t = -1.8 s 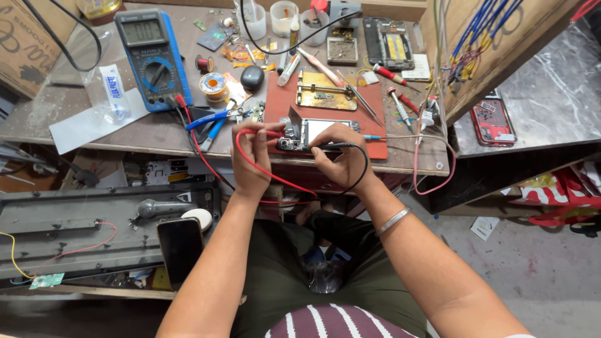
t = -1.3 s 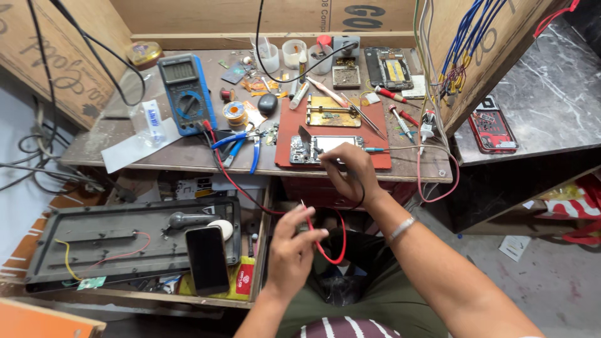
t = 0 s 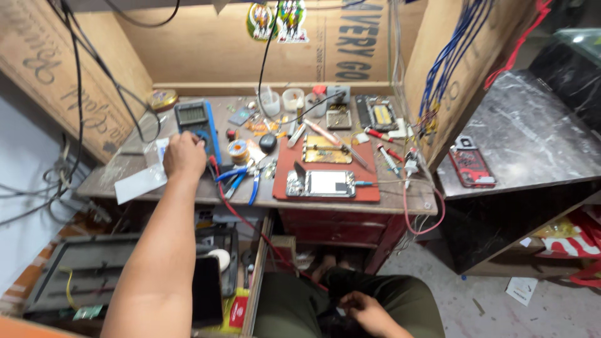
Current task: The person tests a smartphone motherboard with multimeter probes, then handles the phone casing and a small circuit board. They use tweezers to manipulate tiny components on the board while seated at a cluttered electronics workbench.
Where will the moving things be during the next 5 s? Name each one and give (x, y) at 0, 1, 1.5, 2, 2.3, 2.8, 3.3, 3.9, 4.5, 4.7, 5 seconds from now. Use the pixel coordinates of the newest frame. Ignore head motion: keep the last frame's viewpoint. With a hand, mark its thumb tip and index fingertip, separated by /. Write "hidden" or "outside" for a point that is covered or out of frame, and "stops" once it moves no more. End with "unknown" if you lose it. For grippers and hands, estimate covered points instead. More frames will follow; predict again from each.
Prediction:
left hand: (206, 136)/(200, 136) (200, 135)/(194, 129) (200, 131)/(183, 132) (201, 133)/(191, 137) (202, 134)/(194, 140) (203, 134)/(193, 138) (201, 140)/(198, 142) (325, 266)/(323, 243) (306, 184)/(289, 162) (312, 192)/(297, 169) (310, 196)/(298, 171)
right hand: (341, 308)/(334, 296) (338, 302)/(330, 293) (338, 301)/(329, 293) (340, 302)/(330, 293) (337, 303)/(329, 294) (339, 303)/(330, 294) (342, 305)/(335, 295) (343, 306)/(337, 299) (337, 251)/(336, 249) (339, 221)/(338, 209) (319, 185)/(316, 163)

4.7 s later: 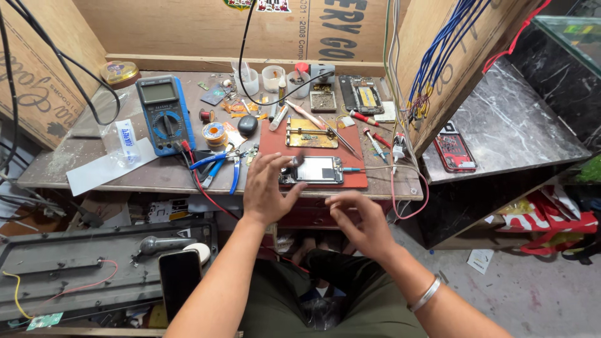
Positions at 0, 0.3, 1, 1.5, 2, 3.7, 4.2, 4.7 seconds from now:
opened smartphone with black screen: (312, 171) (304, 170) (301, 169) (299, 171) (298, 171) (305, 155) stops
left hand: (302, 182)/(286, 157) (300, 186)/(287, 159) (301, 184)/(288, 161) (299, 182)/(289, 161) (298, 181)/(290, 161) (285, 158)/(279, 128) (285, 158)/(279, 127) (283, 158)/(279, 133)
right hand: (332, 213)/(331, 200) (313, 176)/(310, 151) (301, 192)/(299, 164) (312, 186)/(303, 166) (312, 185)/(303, 165) unknown

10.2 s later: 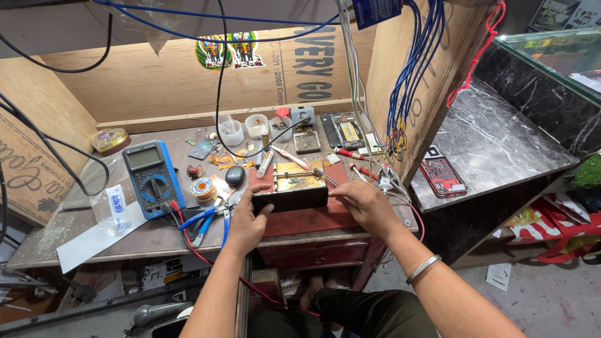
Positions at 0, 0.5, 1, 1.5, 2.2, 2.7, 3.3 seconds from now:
right hand: (337, 200)/(333, 193) (343, 202)/(329, 194) (350, 202)/(332, 193) (343, 203)/(334, 192) stops

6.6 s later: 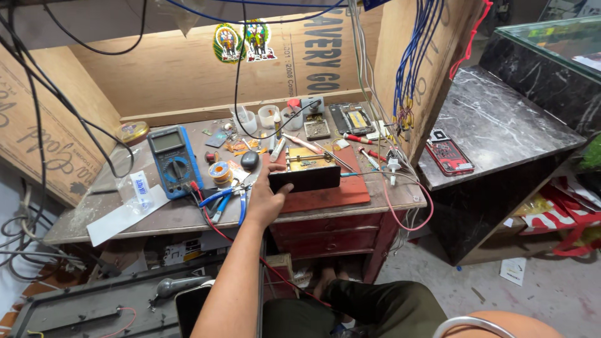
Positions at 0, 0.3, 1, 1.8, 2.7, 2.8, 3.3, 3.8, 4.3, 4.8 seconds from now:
left hand: (292, 186)/(283, 168) (292, 188)/(284, 169) (292, 186)/(280, 164) (291, 187)/(278, 161) (274, 168)/(276, 161) (268, 164)/(276, 161) (269, 165)/(277, 163) (290, 183)/(276, 161) (289, 179)/(277, 163) (272, 168)/(274, 164)

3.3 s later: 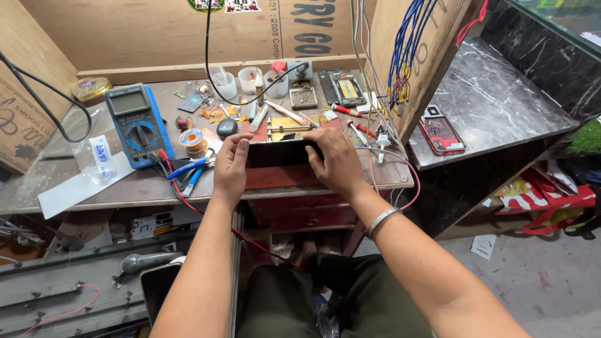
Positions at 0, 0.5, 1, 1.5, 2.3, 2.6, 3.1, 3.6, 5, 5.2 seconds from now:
blue-handled cutting pliers: (203, 162) (203, 162) (203, 162) (203, 162) (203, 162) (187, 155) (204, 166) (204, 160) (171, 117) (174, 120)
left hand: (245, 135)/(254, 133) (269, 156)/(254, 131) (268, 152)/(255, 133) (249, 139)/(251, 135) (217, 124)/(233, 118) (211, 112)/(228, 110) (218, 124)/(209, 112) (194, 149)/(196, 139) (171, 98)/(137, 60) (177, 99)/(156, 58)

